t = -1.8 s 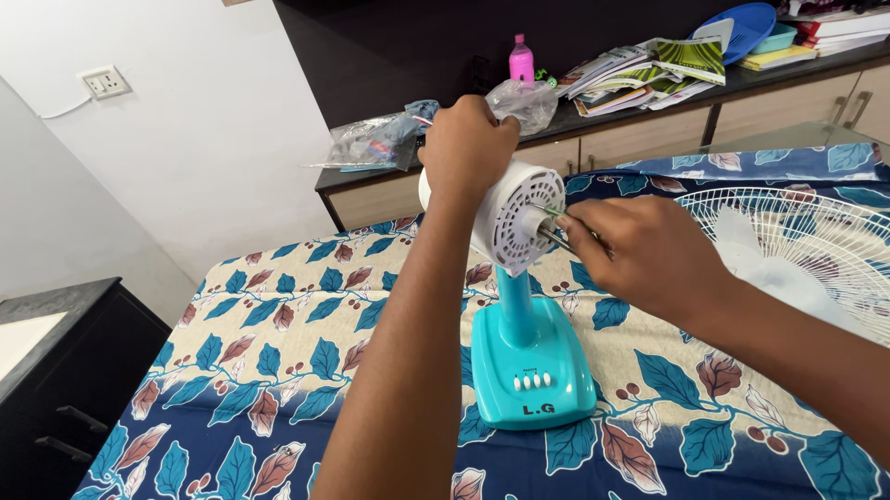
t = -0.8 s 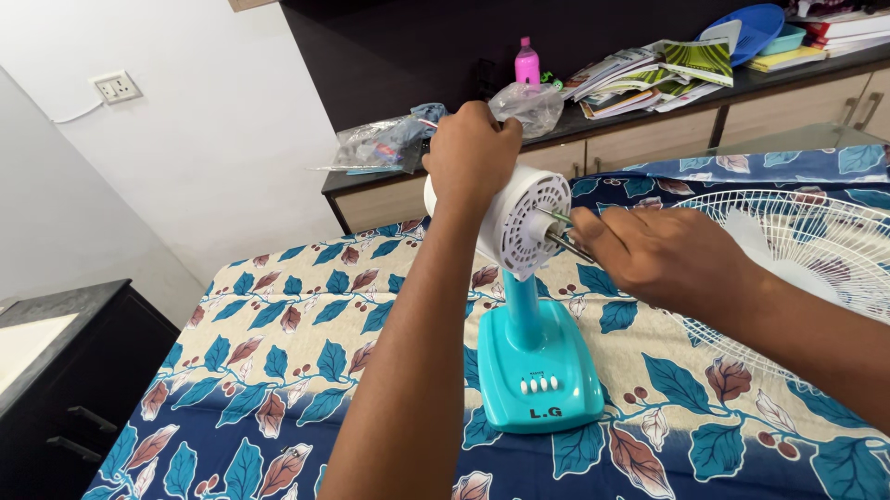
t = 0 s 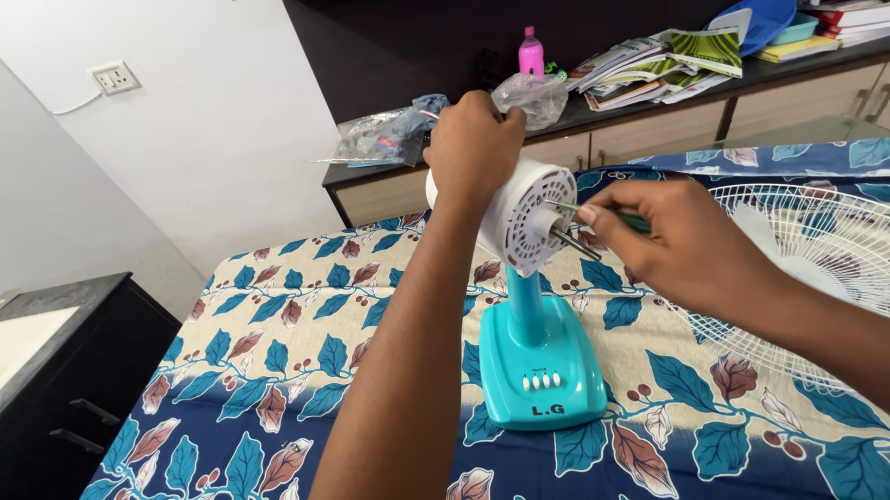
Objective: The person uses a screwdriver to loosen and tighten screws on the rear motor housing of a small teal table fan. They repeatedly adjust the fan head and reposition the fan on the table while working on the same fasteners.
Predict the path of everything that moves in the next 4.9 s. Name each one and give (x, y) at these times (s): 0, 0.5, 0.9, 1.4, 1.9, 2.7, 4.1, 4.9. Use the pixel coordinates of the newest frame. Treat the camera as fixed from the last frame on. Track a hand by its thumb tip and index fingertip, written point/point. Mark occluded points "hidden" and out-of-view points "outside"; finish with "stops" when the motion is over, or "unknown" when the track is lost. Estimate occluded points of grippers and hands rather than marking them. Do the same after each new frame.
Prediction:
green screwdriver: (601, 215) (605, 222) (606, 224) (594, 226) (582, 225) (582, 222) (671, 359) (660, 377)
left hand: (515, 117)/(497, 128) (514, 115)/(497, 130) (514, 115)/(495, 127) (514, 114)/(494, 129) (517, 120)/(499, 131) (517, 115)/(498, 127) (355, 312)/(349, 295) (284, 449)/(283, 431)
right hand: (585, 216)/(587, 228) (591, 233)/(585, 216) (591, 235)/(585, 215) (585, 238)/(582, 216) (586, 236)/(588, 241) (601, 239)/(602, 215) (657, 361)/(664, 354) (656, 390)/(656, 367)

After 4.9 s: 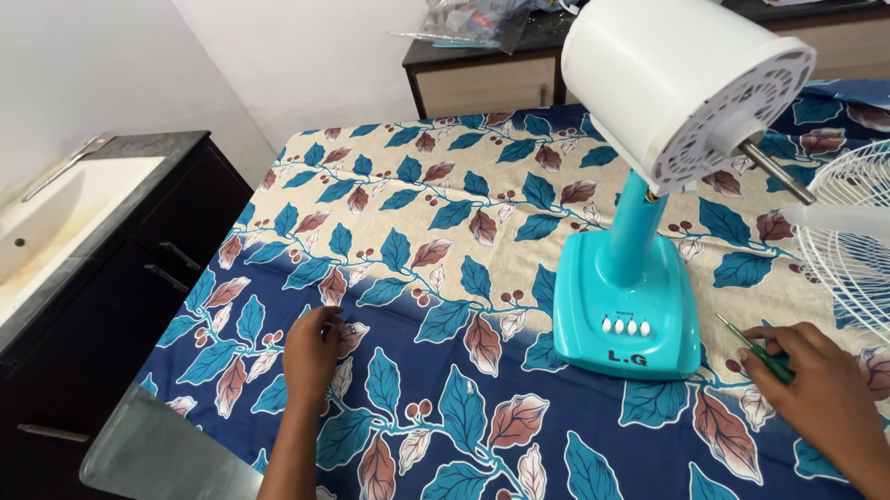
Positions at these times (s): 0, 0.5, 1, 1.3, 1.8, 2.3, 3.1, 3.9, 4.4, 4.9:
teal table fan with white motor housing: (641, 201) (641, 201) (641, 201) (641, 201) (641, 201) (641, 201) (639, 177) (629, 166) (621, 162) (620, 164)
green screwdriver: (755, 349) (752, 351) hidden hidden hidden hidden hidden hidden hidden (774, 347)
small metal screw: hidden hidden hidden hidden (668, 311) (692, 291) (675, 332) (677, 330) (702, 246) (749, 87)
left hand: (338, 328)/(339, 311) (349, 326)/(334, 301) (438, 287)/(413, 253) (611, 288)/(581, 265) (663, 307)/(629, 287) (674, 228)/(669, 96) (668, 149)/outside (652, 128)/outside (639, 127)/outside (638, 129)/outside
right hand: (746, 360)/(753, 337) (740, 359)/(753, 326) (692, 344)/(693, 312) (673, 327)/(665, 292) (682, 327)/(676, 304) (699, 309)/(692, 290) (683, 346)/(671, 333) (690, 351)/(680, 328) (708, 331)/(707, 316) (755, 106)/(765, 83)

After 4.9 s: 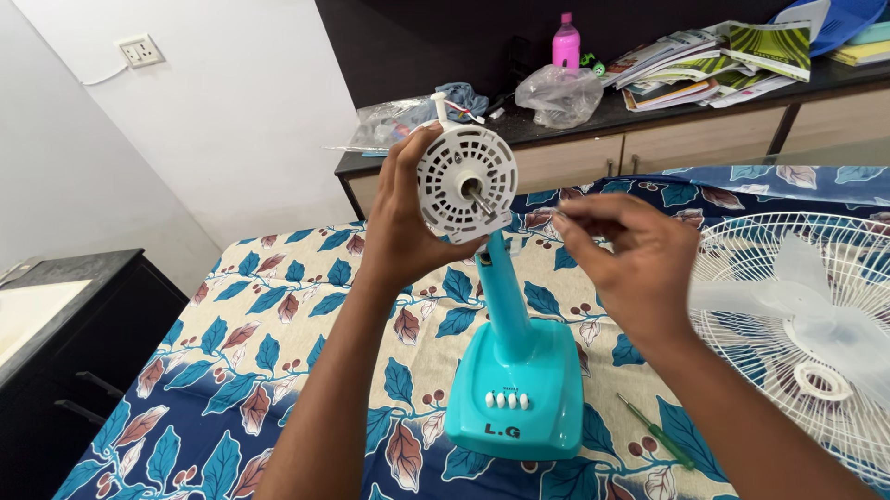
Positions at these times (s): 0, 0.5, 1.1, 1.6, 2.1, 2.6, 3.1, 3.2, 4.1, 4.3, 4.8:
teal table fan with white motor housing: (495, 264) (496, 270) (500, 273) (502, 274) (500, 274) (503, 276) (506, 283) (510, 286) (513, 298) stops
green screwdriver: (656, 431) (656, 431) (656, 431) (656, 431) (656, 431) (656, 431) (656, 431) (656, 431) (656, 431) (649, 419) (656, 304)
small metal screw: (552, 210) (500, 183) (497, 184) (498, 186) (497, 188) (502, 195) (521, 206) (530, 212) hidden hidden hidden
left hand: (491, 241)/(437, 130) (488, 240)/(431, 138) (497, 241)/(444, 139) (498, 242)/(449, 142) (499, 248)/(446, 149) (500, 252)/(448, 152) (511, 262)/(473, 164) (518, 265)/(481, 172) (520, 279)/(487, 202) (521, 279)/(488, 201) (530, 285)/(506, 183)
right hand: (560, 223)/(562, 206) (500, 193)/(503, 176) (501, 193)/(505, 183) (506, 197)/(509, 182) (505, 201)/(504, 187) (506, 197)/(523, 173) (527, 210)/(544, 183) (533, 218)/(549, 188) (612, 358)/(629, 348) (653, 432)/(668, 431) (639, 314)/(642, 273)

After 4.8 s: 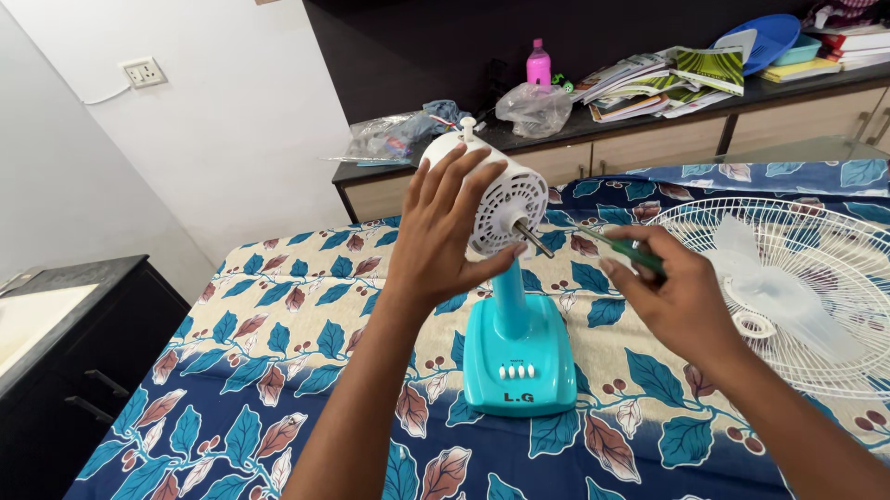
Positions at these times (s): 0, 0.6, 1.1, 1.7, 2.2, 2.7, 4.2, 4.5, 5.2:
green screwdriver: (619, 247) (583, 239) (573, 237) (573, 237) (559, 232) (552, 225) (569, 235) (572, 235) (562, 231)
left hand: (521, 248)/(500, 165) (517, 130)/(494, 108) (514, 136)/(495, 126) (515, 138)/(496, 131) (516, 145)/(501, 142) (516, 143)/(501, 143) stops
right hand: (609, 271)/(610, 239) (576, 247)/(569, 225) (569, 245)/(564, 226) (569, 245)/(564, 225) (566, 236)/(562, 225) (565, 245)/(561, 219) (566, 240)/(567, 238) (573, 236)/(572, 224) (561, 234)/(560, 223)

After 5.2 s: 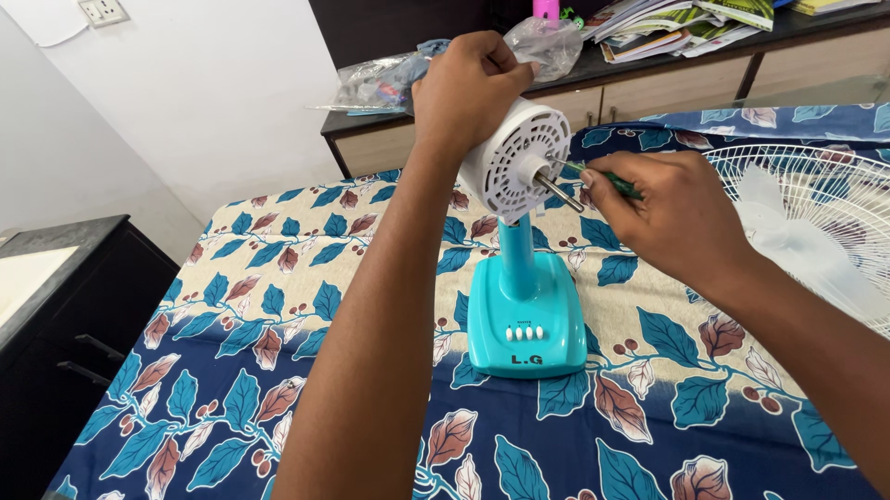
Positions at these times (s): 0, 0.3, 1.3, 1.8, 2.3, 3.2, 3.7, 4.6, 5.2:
right hand: (589, 184)/(587, 171) (594, 174)/(595, 171) (598, 188)/(594, 162) (595, 174)/(586, 201) (586, 190)/(596, 177) (588, 188)/(592, 172) (595, 178)/(611, 191) (595, 183)/(598, 173) (588, 191)/(594, 170)

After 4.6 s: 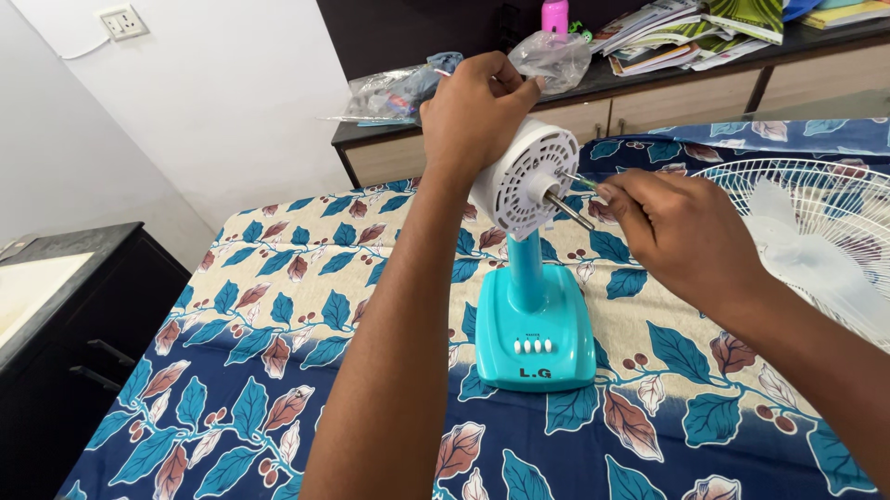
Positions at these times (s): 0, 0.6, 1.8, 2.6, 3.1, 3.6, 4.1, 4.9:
green screwdriver: (595, 187) (611, 195) (599, 194) (591, 186) (595, 189) (595, 188) (600, 192) (635, 298)
left hand: (538, 86)/(518, 94) (537, 85)/(517, 93) (538, 87)/(517, 95) (538, 85)/(518, 93) (536, 95)/(520, 95) (538, 89)/(520, 95) (532, 96)/(522, 95) (446, 130)/(426, 107)
right hand: (606, 198)/(608, 188) (598, 207)/(604, 185) (593, 208)/(595, 189) (602, 205)/(604, 190) (605, 192)/(586, 217) (627, 202)/(605, 176) (605, 196)/(589, 200) (614, 294)/(620, 294)

